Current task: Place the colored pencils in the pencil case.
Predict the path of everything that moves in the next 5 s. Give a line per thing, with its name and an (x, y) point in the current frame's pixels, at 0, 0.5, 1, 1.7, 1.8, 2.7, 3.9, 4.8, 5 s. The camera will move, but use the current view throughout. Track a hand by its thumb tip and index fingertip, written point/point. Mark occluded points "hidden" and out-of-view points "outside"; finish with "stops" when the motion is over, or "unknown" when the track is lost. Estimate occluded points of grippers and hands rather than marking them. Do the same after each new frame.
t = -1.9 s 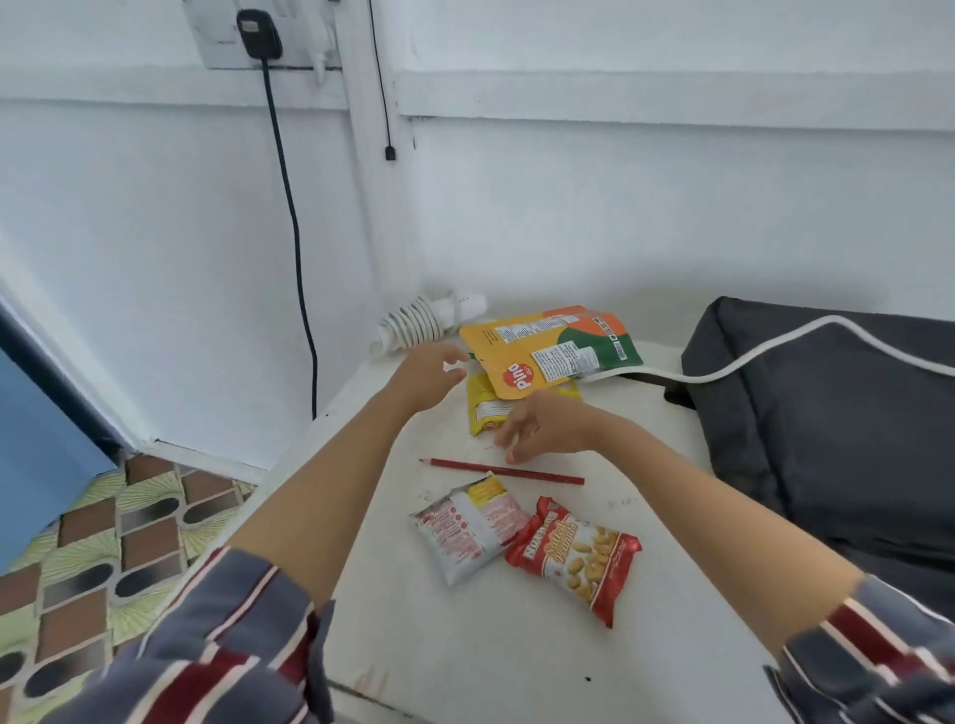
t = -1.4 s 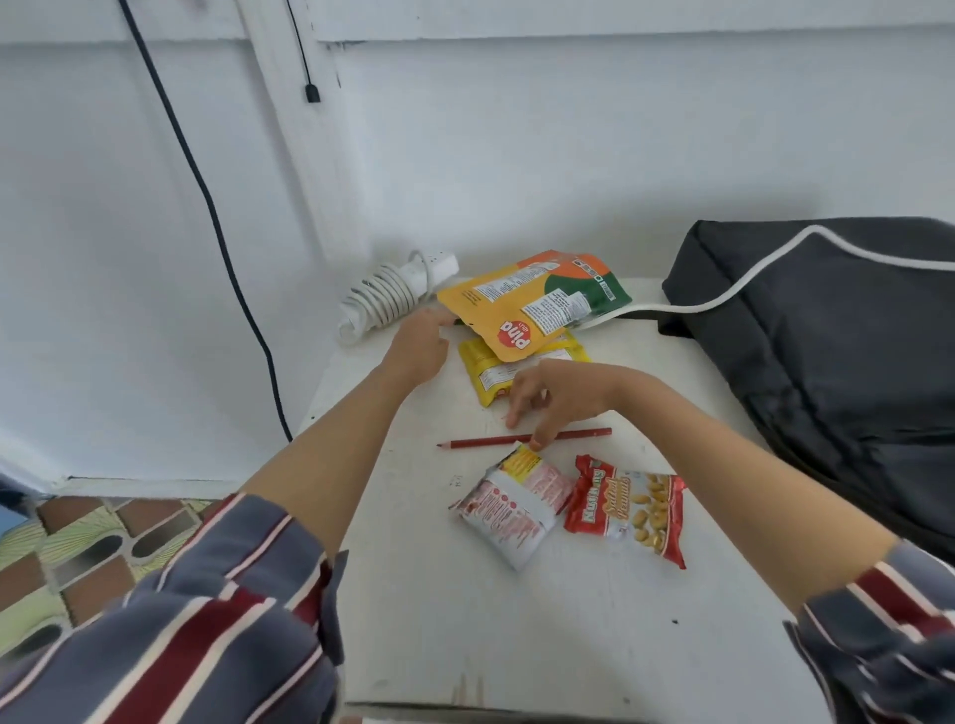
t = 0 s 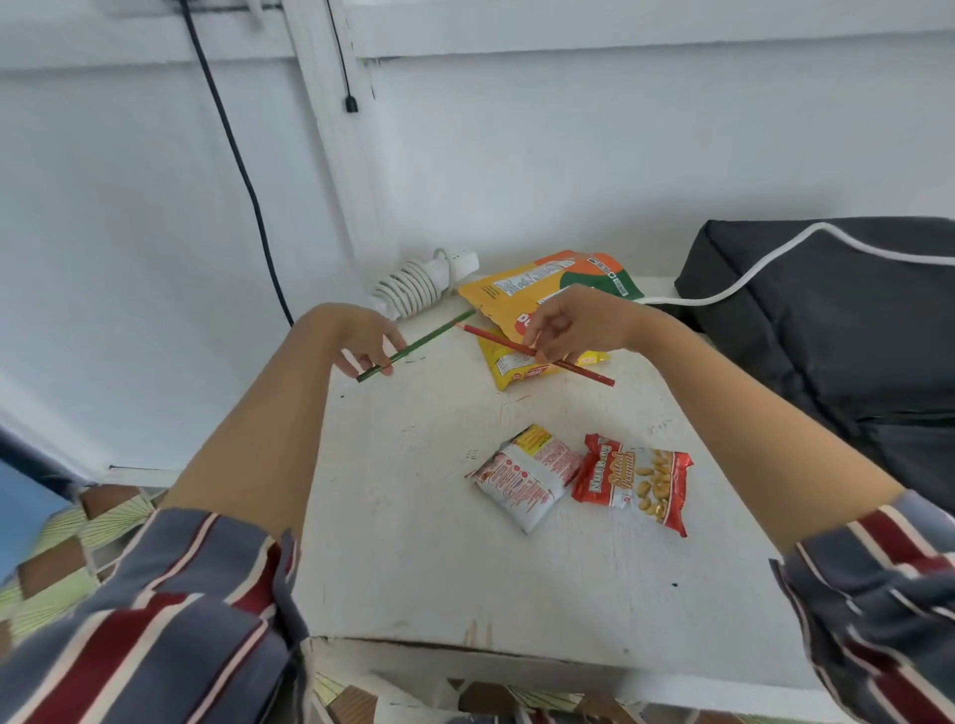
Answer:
red colored pencil: (539, 354) (660, 284) outside outside outside outside outside hidden hidden
green colored pencil: (418, 343) (559, 202) outside outside outside outside outside outside outside
left hand: (386, 369)/(405, 355) (559, 263)/(570, 245) outside outside outside outside outside outside outside
right hand: (537, 358)/(526, 348) (656, 292)/(652, 273) outside outside outside outside outside outside outside

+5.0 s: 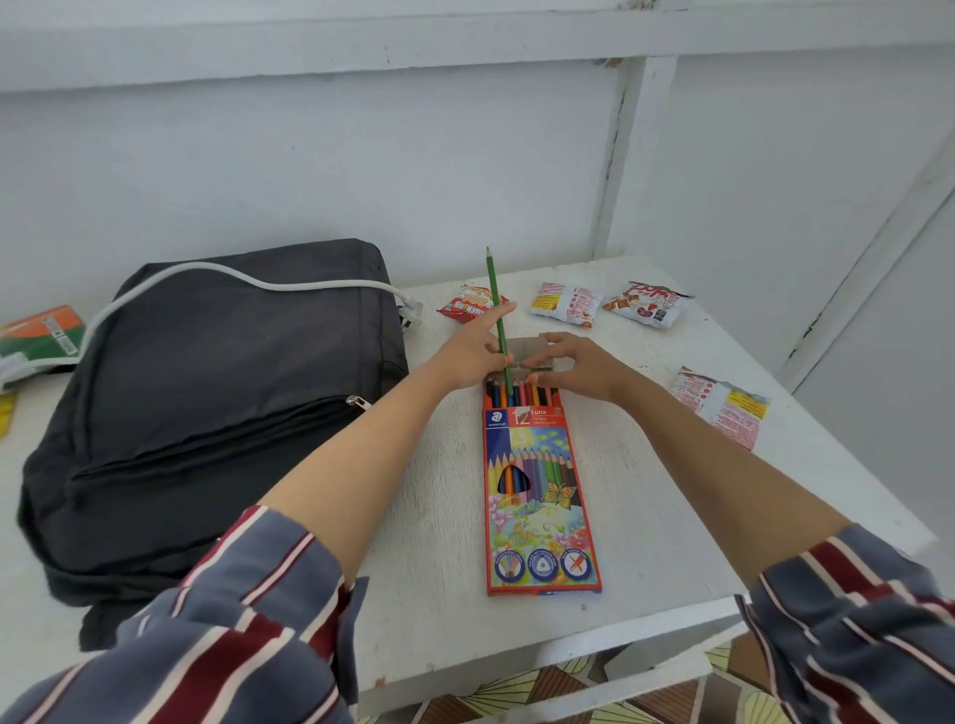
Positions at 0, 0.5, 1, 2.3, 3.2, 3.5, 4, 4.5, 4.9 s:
green colored pencil: (498, 321) (499, 347) (503, 360) (509, 376) hidden hidden hidden hidden hidden
left hand: (510, 361)/(513, 306) (518, 389)/(515, 337) (511, 363)/(503, 325) (517, 367)/(499, 338) (494, 374)/(490, 356) (496, 375)/(494, 362) (497, 374)/(492, 355) (506, 377)/(496, 357) (504, 387)/(498, 359)
right hand: (527, 378)/(518, 363) (534, 387)/(521, 360) (527, 384)/(520, 364) (520, 395)/(523, 368) (496, 382)/(507, 360) (504, 375)/(514, 354) (499, 383)/(511, 366) (521, 391)/(514, 373) (519, 398)/(515, 378)

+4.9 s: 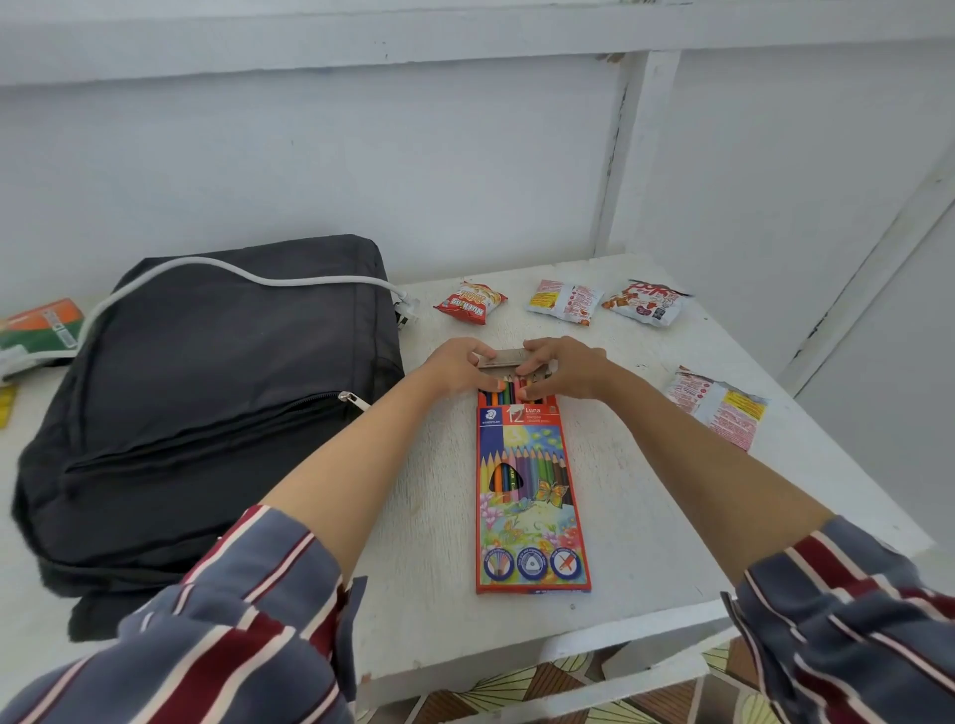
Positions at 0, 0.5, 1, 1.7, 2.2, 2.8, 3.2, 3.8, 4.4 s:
red colored pencil box: (527, 484) (524, 480) (526, 482) (484, 451) (491, 446) (487, 441) (485, 438) (482, 436) (489, 429)
left hand: (499, 385)/(494, 356) (488, 336)/(494, 348) (501, 385)/(498, 378) (499, 422)/(529, 378) (526, 458)/(513, 362) (528, 459)/(534, 365) (526, 467)/(535, 362) (527, 463)/(540, 360) (527, 456)/(540, 357)
right hand: (514, 396)/(511, 376) (543, 339)/(536, 341) (533, 383)/(526, 364) (568, 401)/(582, 389) (570, 404)/(564, 384) (552, 417)/(545, 405) (564, 418)/(556, 375) (560, 422)/(553, 378) (568, 404)/(562, 384)

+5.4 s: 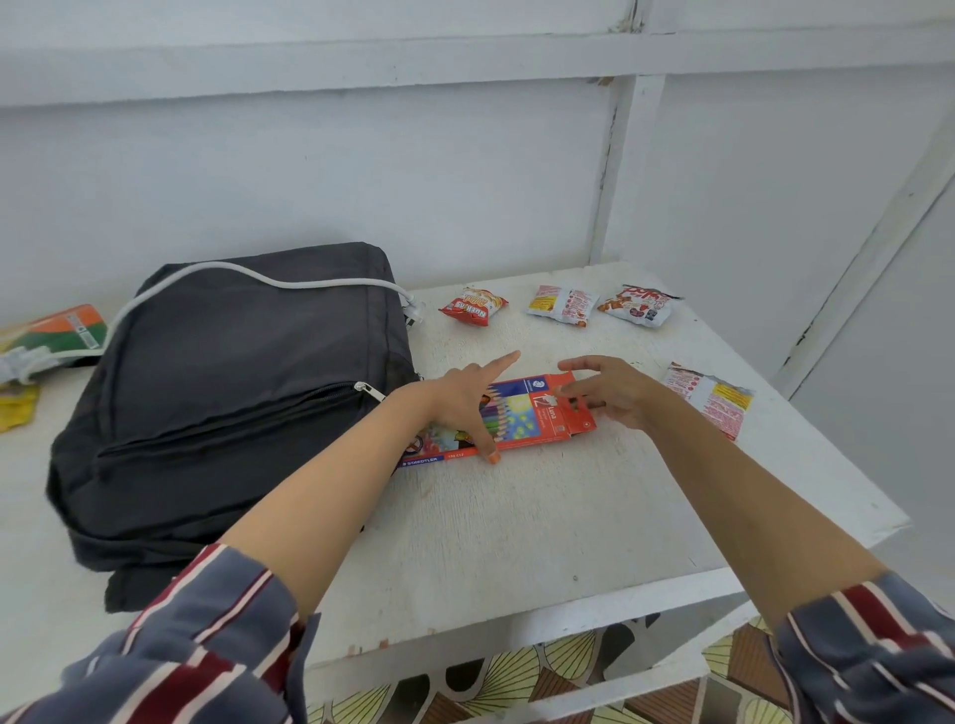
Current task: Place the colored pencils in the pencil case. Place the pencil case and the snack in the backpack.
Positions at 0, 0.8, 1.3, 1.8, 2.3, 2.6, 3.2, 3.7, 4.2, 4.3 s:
red colored pencil box: (492, 419) (524, 434) (502, 464) (382, 535) (383, 502) (354, 485) (321, 404) (313, 361) (303, 369) (301, 364)
black backpack: (239, 403) (239, 403) (239, 403) (239, 403) (235, 408) (252, 401) (250, 409) stops
left hand: (502, 455)/(516, 353) (506, 464)/(527, 379) (327, 473)/(337, 438) (211, 510)/(252, 499) (196, 364)/(231, 336) (250, 429)/(260, 348) (195, 297)/(251, 293) (220, 327)/(255, 295) (235, 350)/(256, 301) (235, 350)/(256, 302)
right hand: (553, 390)/(553, 370) (574, 420)/(556, 406) (577, 471)/(563, 442) (472, 548)/(466, 495) (470, 517)/(465, 462) (437, 483)/(423, 449) (390, 413)/(386, 387) (340, 363)/(367, 340) (313, 412)/(299, 374) (306, 402)/(294, 364)

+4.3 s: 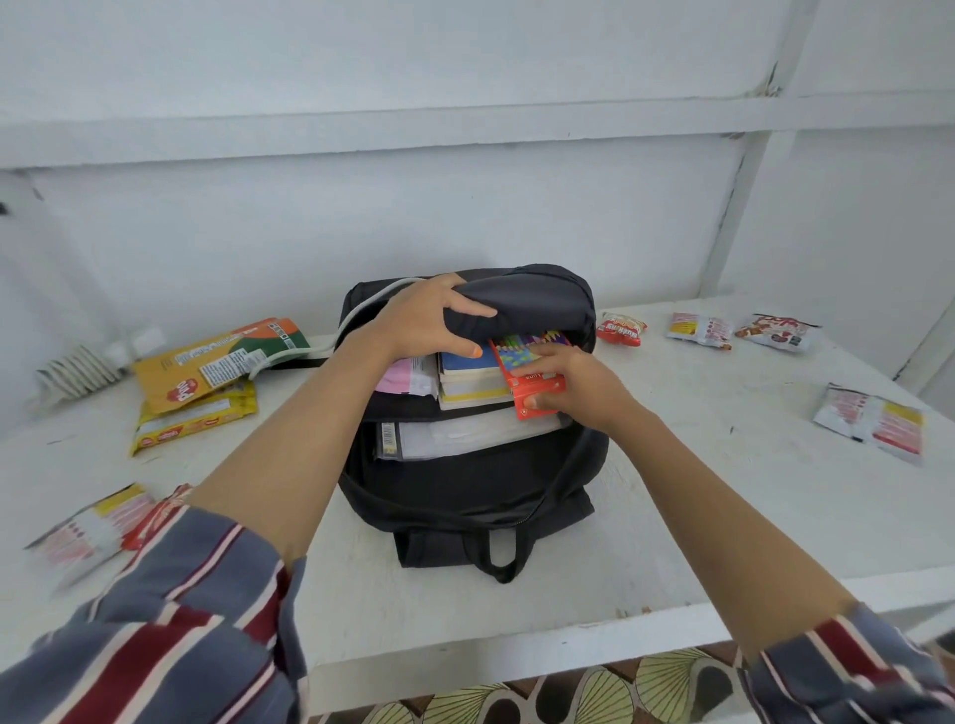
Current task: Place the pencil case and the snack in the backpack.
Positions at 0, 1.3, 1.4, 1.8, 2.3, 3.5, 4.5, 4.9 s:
red colored pencil box: (530, 366) (506, 352) (508, 353) (505, 360) (520, 382) stops
black backpack: (472, 409) (470, 408) (470, 409) (469, 411) (469, 411) (445, 398) stops
left hand: (483, 350)/(495, 312) (482, 342)/(493, 303) (478, 339)/(493, 302) (476, 347)/(491, 311) (474, 382)/(463, 389) (108, 428)/(112, 399) (200, 348)/(207, 331) (177, 344)/(198, 335)
right hand: (527, 399)/(511, 367) (518, 359)/(507, 344) (518, 359)/(507, 342) (523, 366)/(515, 349) (556, 358)/(537, 355) (198, 403)/(207, 379) (222, 383)/(242, 368) (220, 365)/(234, 355)

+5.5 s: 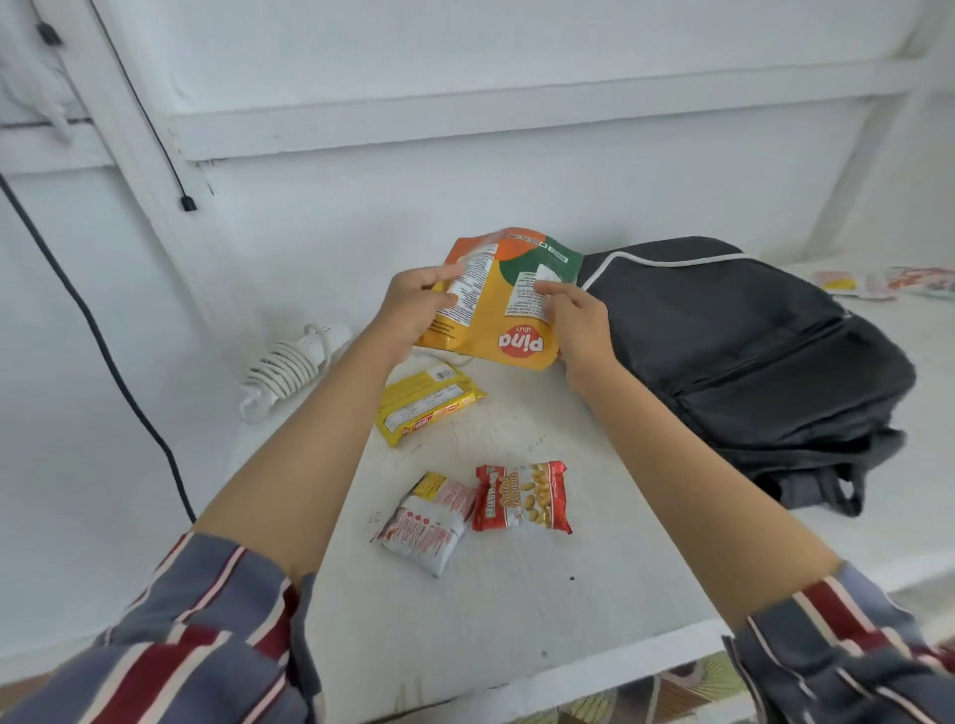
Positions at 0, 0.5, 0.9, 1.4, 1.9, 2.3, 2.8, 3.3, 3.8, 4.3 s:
yellow, orange and green snack pouch: (500, 297) (755, 339) (924, 392) outside outside outside (911, 424) (910, 418) (859, 415) (750, 379)
black backpack: (739, 358) (739, 358) (739, 358) (717, 363) (714, 363) (689, 363) (688, 366) (685, 366) (687, 364) (703, 363)
left hand: (453, 299)/(462, 266) (713, 364)/(699, 313) (865, 404)/(859, 367) (824, 446)/(848, 433) (815, 385)/(799, 329) (743, 329)/(748, 280) (750, 380)/(742, 323) (696, 325)/(735, 325) (715, 314)/(726, 278) (737, 274)/(733, 249)
right hand: (554, 298)/(533, 286) (803, 349)/(789, 312) outside/(950, 355) outside outside outside outside/(901, 375) outside/(889, 368) (912, 396)/(847, 360) (783, 367)/(754, 337)

